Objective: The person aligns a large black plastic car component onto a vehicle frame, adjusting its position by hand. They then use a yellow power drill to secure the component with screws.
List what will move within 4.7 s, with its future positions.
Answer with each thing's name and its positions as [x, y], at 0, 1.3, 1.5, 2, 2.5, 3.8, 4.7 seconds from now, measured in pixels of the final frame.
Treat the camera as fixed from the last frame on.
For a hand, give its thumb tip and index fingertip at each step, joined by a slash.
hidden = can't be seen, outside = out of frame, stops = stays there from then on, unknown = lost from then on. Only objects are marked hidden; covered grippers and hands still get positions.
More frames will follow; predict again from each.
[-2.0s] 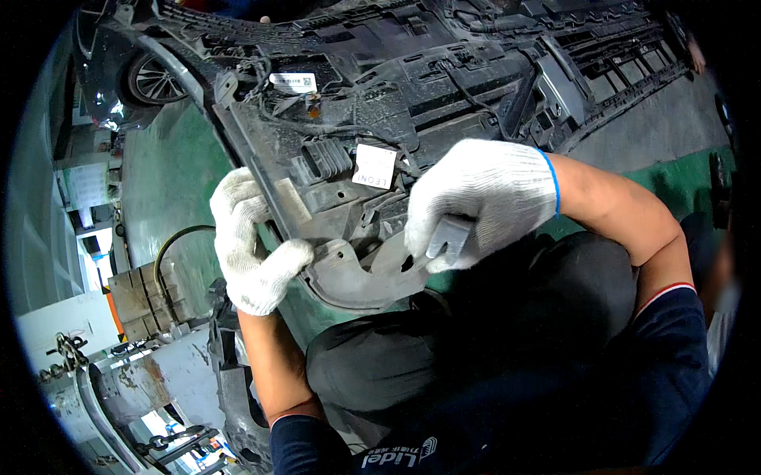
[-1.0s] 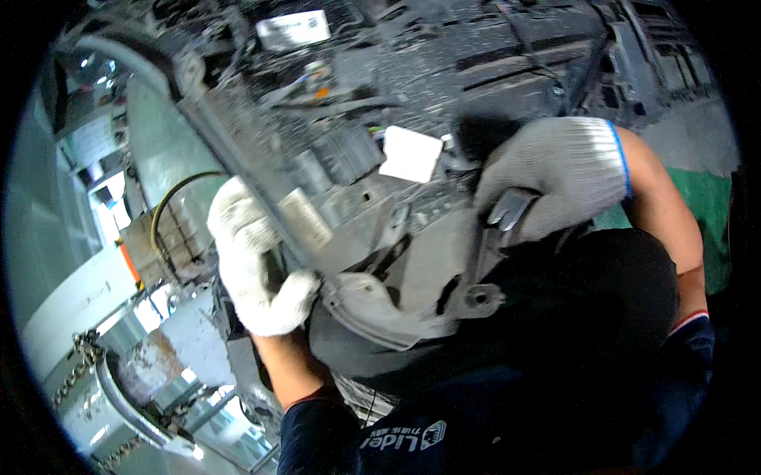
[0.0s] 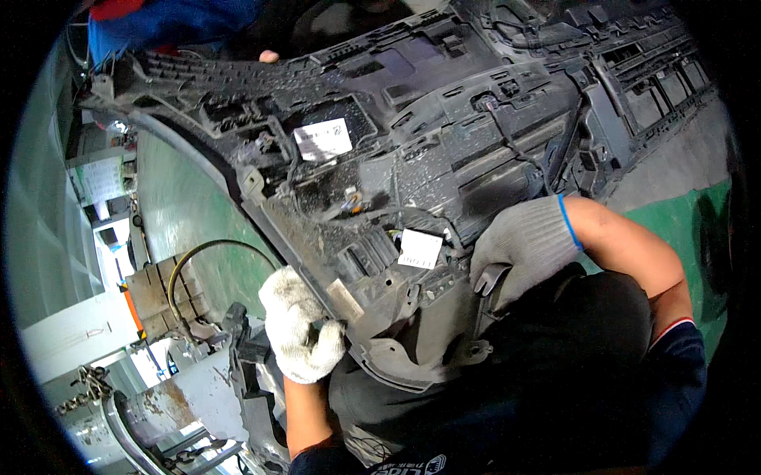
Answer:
large black plastic car bumper: [505, 160] [498, 121] [506, 128] [516, 128] [512, 127] [471, 155] [520, 146]
metal forked pry tool: [490, 279] [492, 267] [488, 272] [480, 272] [485, 266] [539, 42] [523, 61]
left hand: [342, 317]/[326, 310] [351, 320]/[336, 310] [354, 320]/[331, 313] [332, 321]/[313, 316] [332, 319]/[312, 315] [353, 318]/[331, 314] [321, 327]/[322, 304]
right hand: [498, 306]/[493, 283] [497, 306]/[483, 275] [496, 308]/[479, 279] [490, 308]/[475, 274] [491, 300]/[474, 276] [494, 124]/[473, 106] [482, 120]/[477, 120]

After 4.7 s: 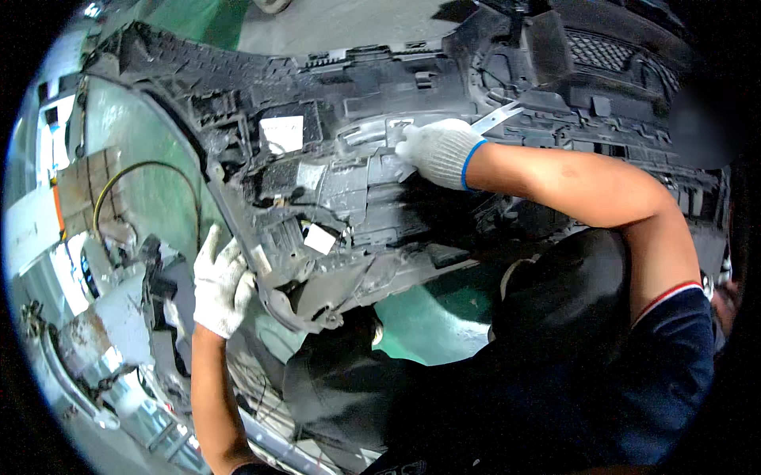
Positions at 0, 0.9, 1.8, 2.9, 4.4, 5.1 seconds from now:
large black plastic car bumper: [440, 190] [431, 191] [451, 175] [450, 163] [449, 158] [447, 155]
metal forked pry tool: [490, 121] [374, 128] [388, 174] [379, 180] [401, 242] [394, 238]
left hand: [241, 270]/[246, 251] [248, 266]/[247, 242] [246, 264]/[247, 236] [245, 264]/[247, 234] [334, 95]/[309, 103] [343, 106]/[314, 102]
right hand: [423, 151]/[420, 147] [376, 152]/[392, 144] [370, 194]/[369, 200] [356, 195]/[362, 200] [372, 155]/[377, 187] [352, 194]/[373, 198]

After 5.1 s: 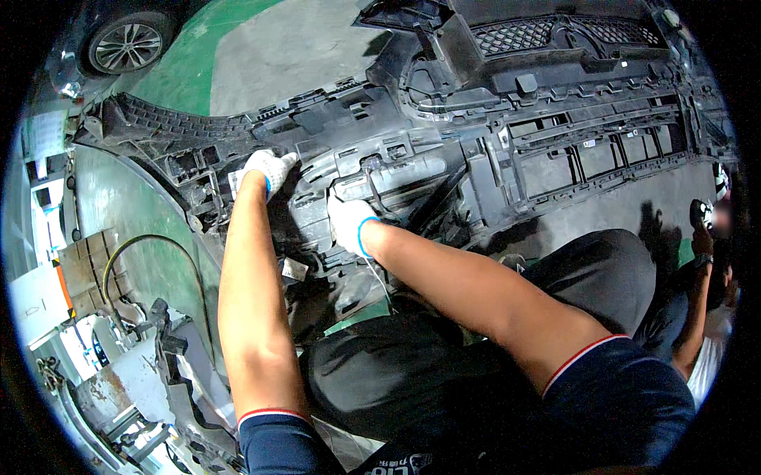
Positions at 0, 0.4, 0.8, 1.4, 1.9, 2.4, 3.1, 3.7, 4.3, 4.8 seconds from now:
large black plastic car bumper: [398, 176] [404, 172] [406, 176] [405, 174] [414, 171] stops
metal forked pry tool: [371, 264] [405, 184] [437, 106] [468, 158] [449, 110] [445, 111] [436, 110] stops
left hand: [296, 157]/[274, 161] [289, 161]/[273, 161] [292, 161]/[277, 162] [290, 160]/[275, 163] [370, 125]/[346, 124] [431, 157]/[398, 125] [434, 153]/[403, 126] stops
right hand: [322, 233]/[342, 232] [330, 205]/[336, 213] [435, 122]/[439, 125] [436, 117]/[435, 123] [480, 128]/[484, 124] [476, 129]/[474, 121] [455, 111]/[455, 112] [450, 116]/[455, 116] stops

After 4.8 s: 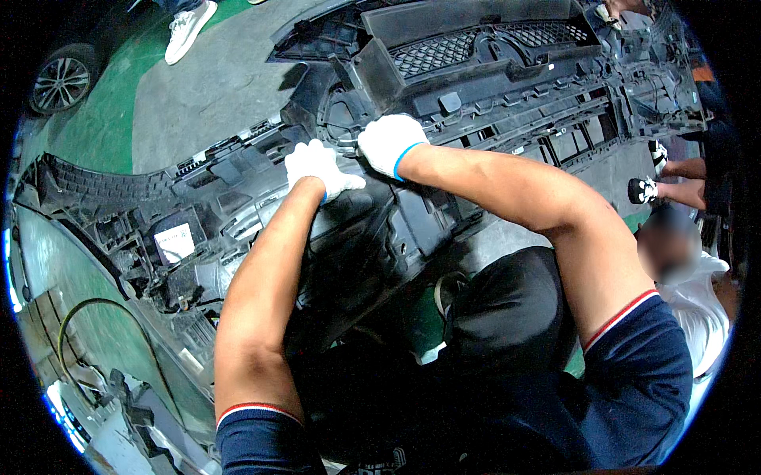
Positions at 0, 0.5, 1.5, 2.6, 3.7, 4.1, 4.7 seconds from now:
left hand: [361, 185]/[327, 162] [361, 180]/[326, 160] [360, 166]/[329, 166] [360, 187]/[327, 160] [346, 177]/[322, 156] [340, 176]/[331, 161] [358, 184]/[330, 161]
right hand: [371, 147]/[377, 146] [364, 145]/[370, 144] [359, 141]/[373, 125] [346, 137]/[352, 137] [339, 144]/[345, 143] [344, 146]/[353, 143] [346, 146]/[359, 142]

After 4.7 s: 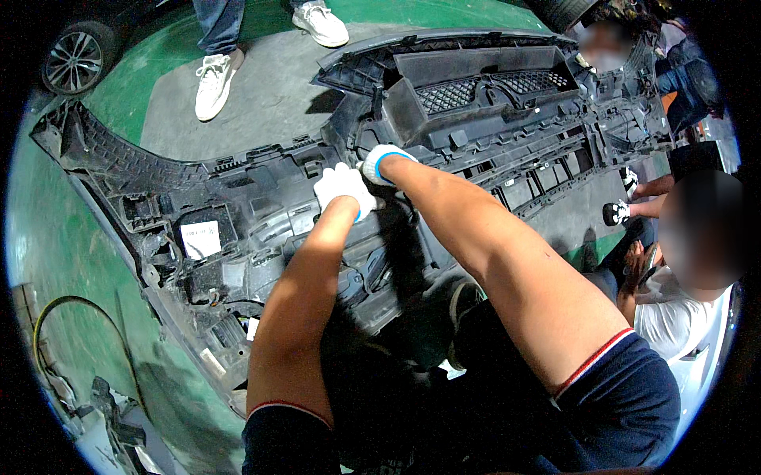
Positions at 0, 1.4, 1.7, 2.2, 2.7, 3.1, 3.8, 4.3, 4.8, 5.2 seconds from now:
metal forked pry tool: hidden [377, 146] [399, 179] [399, 191] [405, 194] [395, 202] [358, 145] [351, 142] [327, 114] [318, 133]
left hand: [378, 204]/[351, 183] [386, 200]/[351, 181] [385, 200]/[348, 181] [382, 189]/[348, 174] [337, 141]/[338, 133] [331, 142]/[332, 129] [273, 166]/[255, 152] [272, 159]/[260, 149] [283, 160]/[272, 144] [287, 160]/[277, 145]
right hand: [364, 171]/[373, 170] [370, 149]/[395, 161] [367, 166]/[375, 171] [357, 173]/[373, 169] [358, 175]/[367, 171] [353, 176]/[364, 176] [358, 157]/[364, 155] [314, 119]/[324, 134] [312, 127]/[327, 133] [328, 146]/[329, 140]

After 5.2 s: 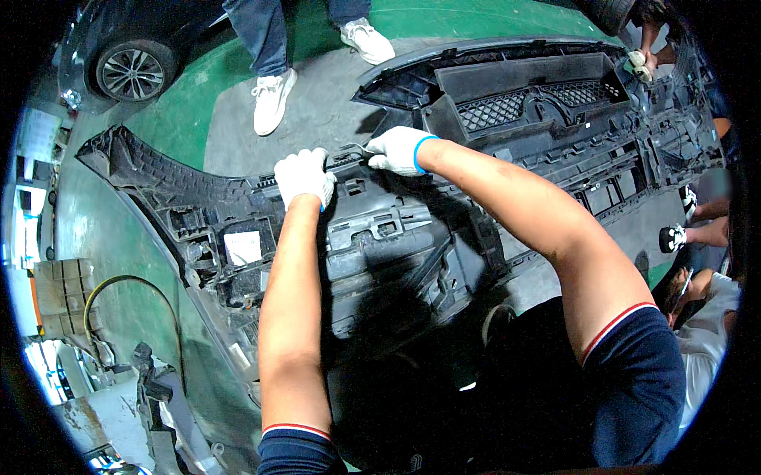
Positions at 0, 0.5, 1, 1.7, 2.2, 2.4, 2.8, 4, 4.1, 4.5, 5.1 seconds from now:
metal forked pry tool: [360, 150] [362, 156] [434, 155] [430, 146] hidden hidden hidden hidden hidden [415, 128] [404, 135]
left hand: [330, 174]/[321, 159] [329, 175]/[322, 162] [331, 174]/[322, 162] [328, 170]/[324, 163] [330, 172]/[318, 160] [349, 174]/[336, 179] [357, 177]/[347, 178] [361, 178]/[341, 173] [361, 179]/[344, 174] [359, 177]/[342, 172] [344, 172]/[350, 165]
right hand: [370, 163]/[373, 156] [366, 164]/[381, 162] [371, 163]/[380, 164] [365, 161]/[371, 160] [369, 151]/[372, 147] [368, 157]/[370, 153] [365, 157]/[375, 148] [360, 148]/[366, 145] [360, 148]/[366, 145] [344, 147]/[350, 146] [332, 154]/[339, 151]

